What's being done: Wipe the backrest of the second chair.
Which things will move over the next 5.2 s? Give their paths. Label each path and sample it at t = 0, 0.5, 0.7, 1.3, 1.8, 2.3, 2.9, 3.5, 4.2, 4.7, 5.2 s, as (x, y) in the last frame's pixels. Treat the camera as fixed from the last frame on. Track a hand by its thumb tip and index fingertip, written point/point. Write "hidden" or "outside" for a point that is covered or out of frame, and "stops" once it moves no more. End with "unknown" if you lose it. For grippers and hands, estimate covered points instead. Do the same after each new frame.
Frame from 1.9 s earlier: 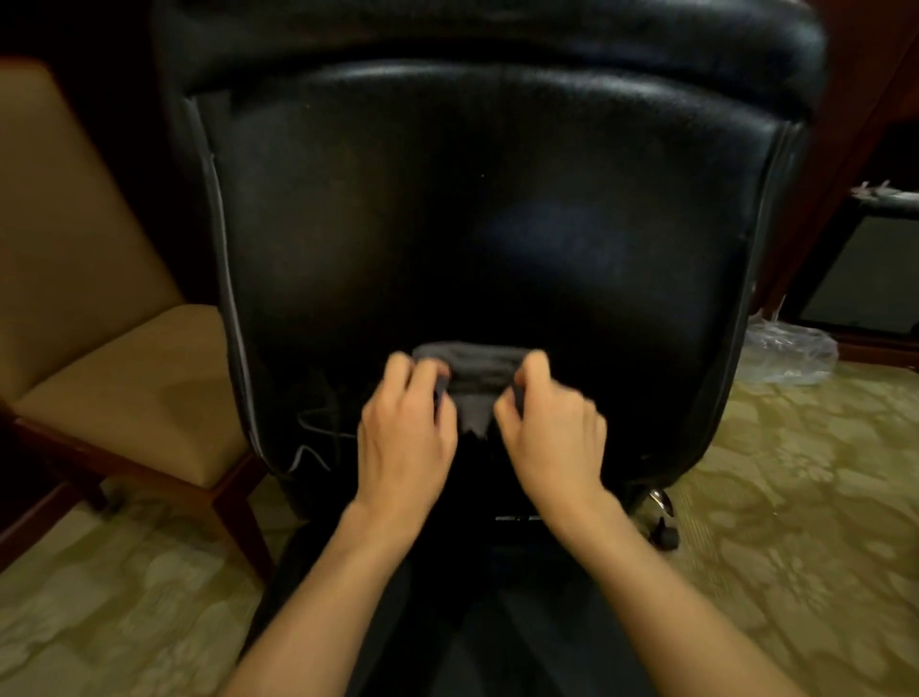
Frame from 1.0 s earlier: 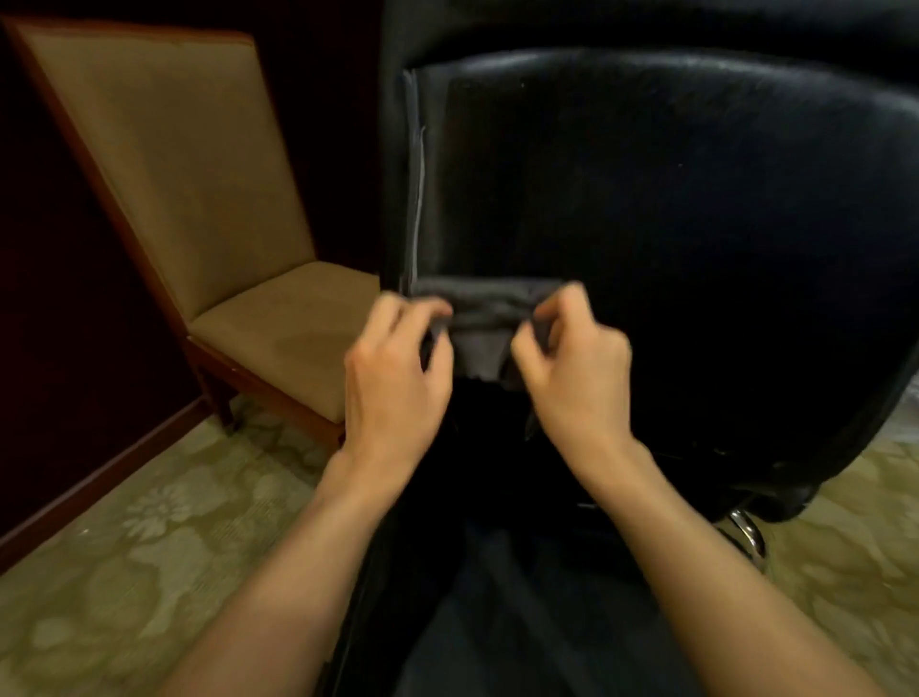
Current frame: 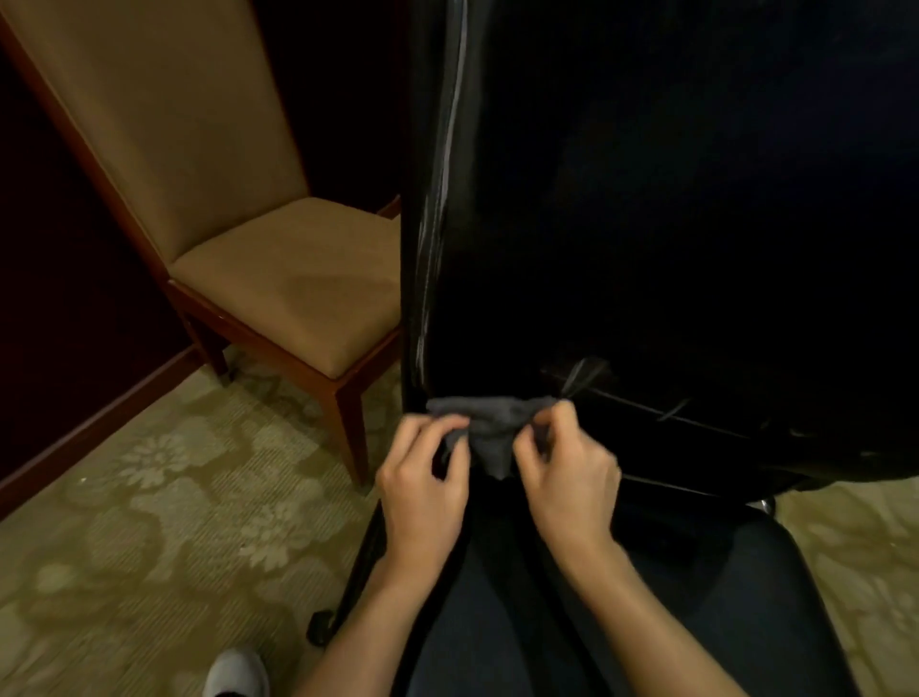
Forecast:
dark gray cloth: (491, 427) (551, 411) (560, 401) (552, 473) (573, 490) (612, 430) (675, 393) (731, 404) (803, 452) (844, 425) (840, 429)
left hand: (453, 433)/(457, 419) (513, 409)/(514, 394) (522, 407)/(516, 386) (517, 454)/(530, 443) (525, 453)/(521, 425) (573, 416)/(548, 464) (635, 384)/(613, 384) (676, 403)/(653, 406) (756, 445)/(727, 435) (794, 406)/(775, 405) (800, 418)/(766, 418)
right hand: (522, 428)/(539, 427) (581, 415)/(602, 421) (611, 407)/(621, 405) (592, 468)/(611, 469) (601, 492)/(599, 461) (653, 436)/(660, 437) (723, 406)/(739, 411) (774, 418)/(796, 431) (832, 473)/(854, 481) (875, 448)/(902, 460) (874, 462)/(896, 473)

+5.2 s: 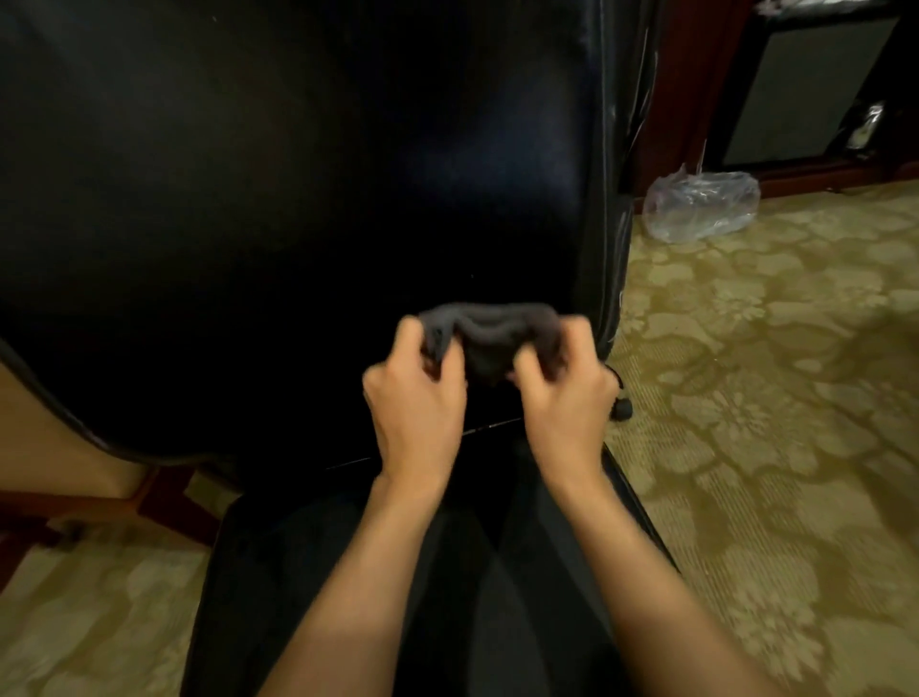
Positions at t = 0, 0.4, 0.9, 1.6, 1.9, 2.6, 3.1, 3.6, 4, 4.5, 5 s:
dark gray cloth: (490, 333) (543, 387) (312, 440) (121, 573) (14, 588) outside outside outside outside outside outside
left hand: (453, 341)/(440, 351) (508, 403)/(503, 389) (269, 461)/(270, 457) (69, 605)/(51, 596) (12, 598)/outside outside outside outside outside outside outside
right hand: (527, 346)/(539, 349) (569, 380)/(581, 373) (344, 427)/(352, 421) (165, 558)/(167, 543) (37, 562)/(28, 567) outside outside outside outside outside outside

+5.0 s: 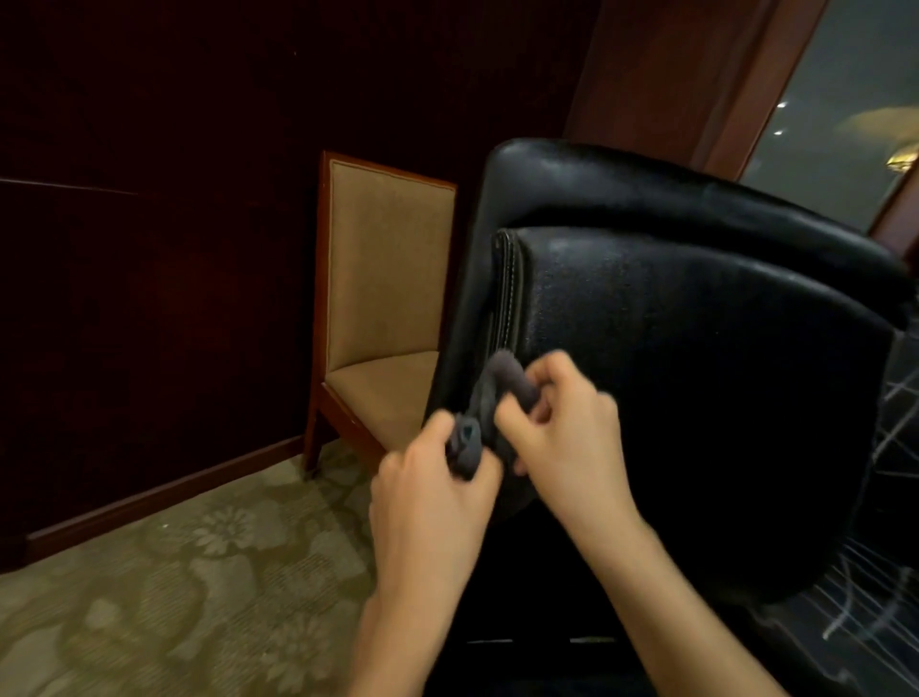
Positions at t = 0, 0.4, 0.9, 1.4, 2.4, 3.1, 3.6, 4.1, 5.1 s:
dark gray cloth: (487, 410) (511, 339) (477, 516) (485, 464) (392, 550) (419, 538) (400, 631) outside outside
plain black leather office chair: (646, 517) (646, 517) (646, 517) (646, 517) (564, 610) (576, 588) (598, 569) (504, 650) outside
left hand: (493, 454)/(466, 458) (501, 354)/(483, 371) (471, 552)/(459, 569) (475, 496)/(455, 520) (371, 529)/(342, 559) (400, 524)/(395, 521) (390, 614)/(386, 594) outside outside
right hand: (502, 405)/(522, 394) (531, 308)/(548, 310) (489, 506)/(509, 506) (501, 454)/(522, 453) (407, 500)/(441, 515) (419, 493)/(447, 501) (401, 643)/(412, 663) outside outside

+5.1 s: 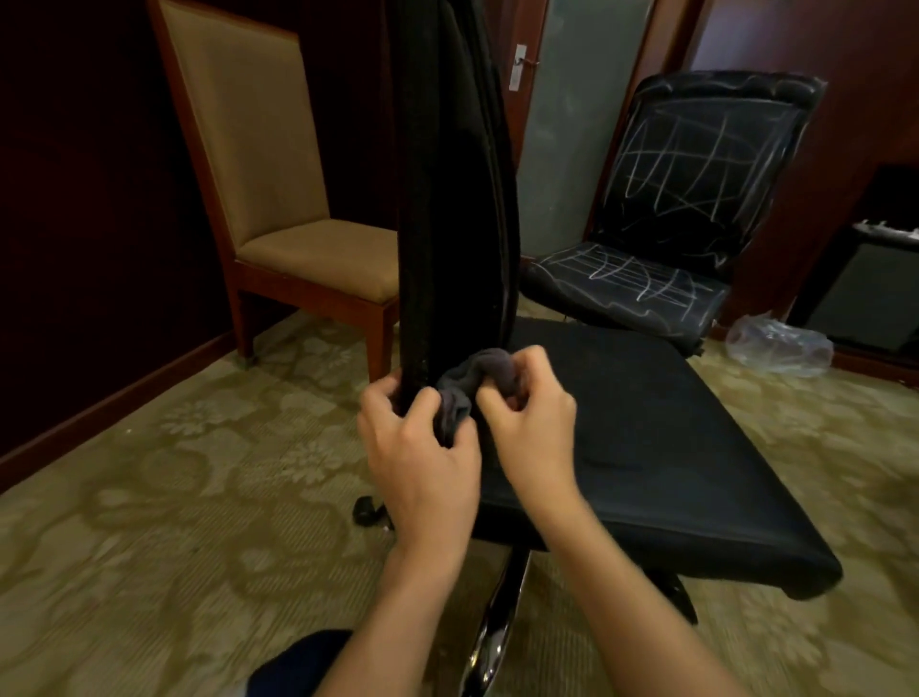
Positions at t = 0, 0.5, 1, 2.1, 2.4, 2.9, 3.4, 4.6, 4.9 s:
dark gray cloth: (471, 385) (502, 352) (510, 356) (502, 233) (495, 94) (477, 238) (465, 198) (442, 397) (486, 398)
plain black leather office chair: (488, 338) (507, 319) (503, 318) (504, 318) (503, 293) (496, 306) (490, 292) (477, 318) (507, 337)
left hand: (461, 414)/(448, 410) (482, 410)/(462, 406) (500, 417)/(476, 405) (506, 291)/(488, 288) (476, 138)/(453, 182) (476, 270)/(459, 290) (473, 264)/(460, 256) (431, 422)/(413, 440) (469, 446)/(465, 442)
right hand: (482, 384)/(499, 388) (530, 336)/(546, 340) (532, 341)/(548, 343) (516, 218)/(534, 209) (492, 2)/outside (491, 238)/(510, 227) (475, 187)/(497, 172) (448, 401)/(460, 401) (511, 386)/(523, 390)

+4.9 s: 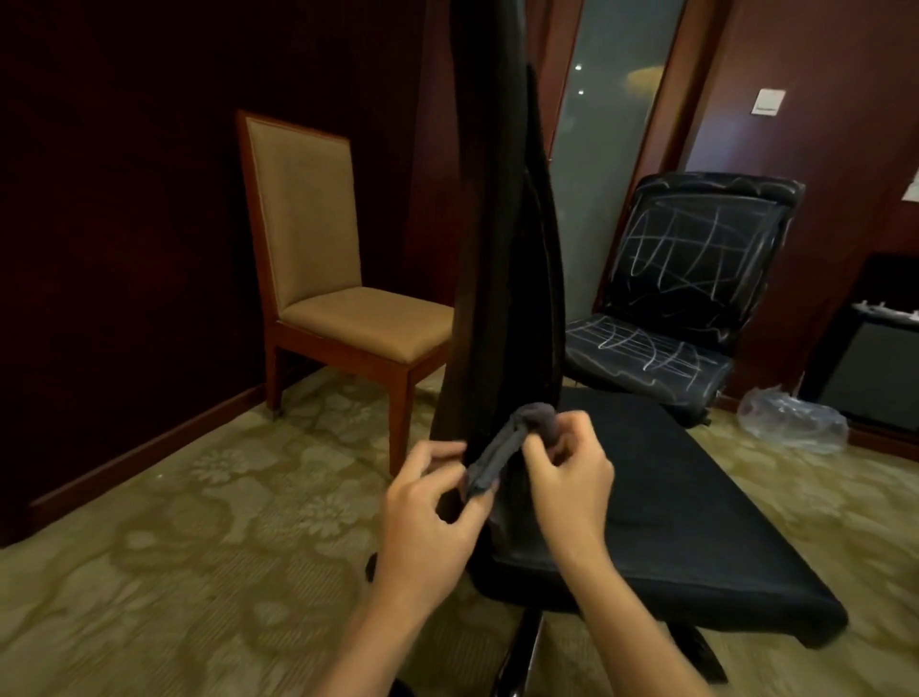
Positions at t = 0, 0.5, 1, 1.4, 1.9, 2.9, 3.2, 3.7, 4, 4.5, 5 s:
dark gray cloth: (507, 446) (548, 471) (519, 455) (510, 449) (470, 453) (421, 449) (422, 472) (426, 302) (440, 155) (446, 132) (472, 138)
plain black leather office chair: (524, 395) (559, 390) (546, 394) (531, 387) (518, 386) (487, 367) (494, 368) (504, 384) stops
left hand: (492, 486)/(489, 482) (538, 495)/(522, 492) (508, 472)/(494, 470) (493, 492)/(483, 481) (453, 465)/(450, 474) (412, 443)/(398, 456) (403, 474)/(398, 481) (407, 280)/(398, 294) (417, 130)/(410, 148) (426, 108)/(411, 111) (456, 125)/(451, 109)
right hand: (528, 436)/(538, 440) (567, 465)/(569, 464) (526, 459)/(535, 468) (517, 452)/(524, 456) (477, 456)/(481, 461) (439, 443)/(444, 452) (444, 463)/(450, 475) (438, 320)/(438, 331) (463, 165)/(459, 166) (475, 153)/(473, 147) (485, 146)/(487, 151)

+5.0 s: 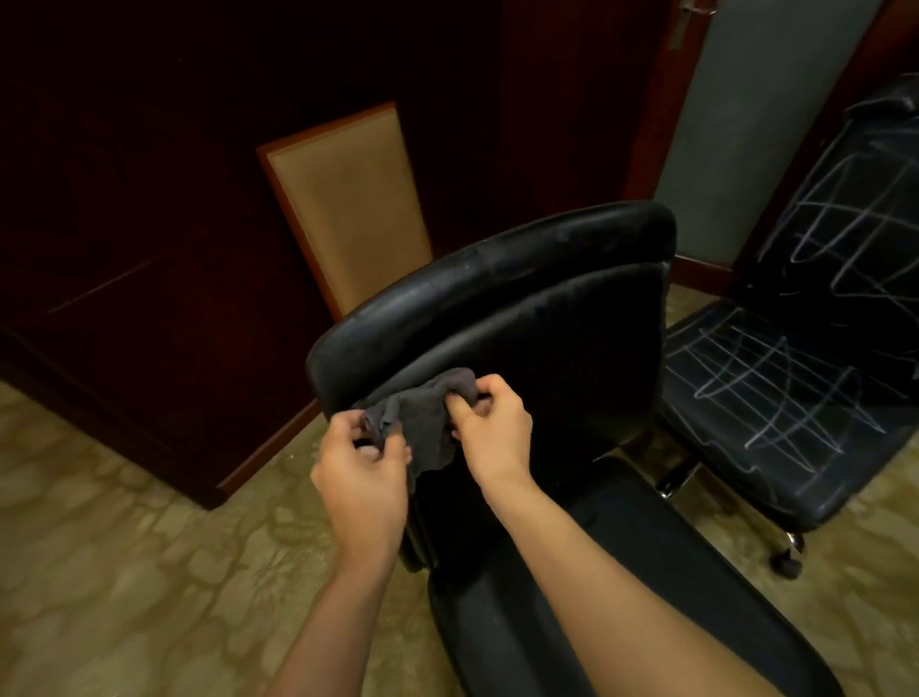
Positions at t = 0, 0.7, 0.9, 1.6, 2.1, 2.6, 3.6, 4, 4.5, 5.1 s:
dark gray cloth: (421, 415) (484, 348) (519, 337) (918, 343) outside outside outside outside outside outside
left hand: (392, 419)/(379, 414) (455, 337)/(446, 343) (491, 329)/(476, 341) (871, 319)/(858, 328) outside outside outside outside outside outside
right hand: (450, 391)/(456, 394) (520, 335)/(523, 339) (555, 325)/(559, 329) outside outside outside outside outside outside outside

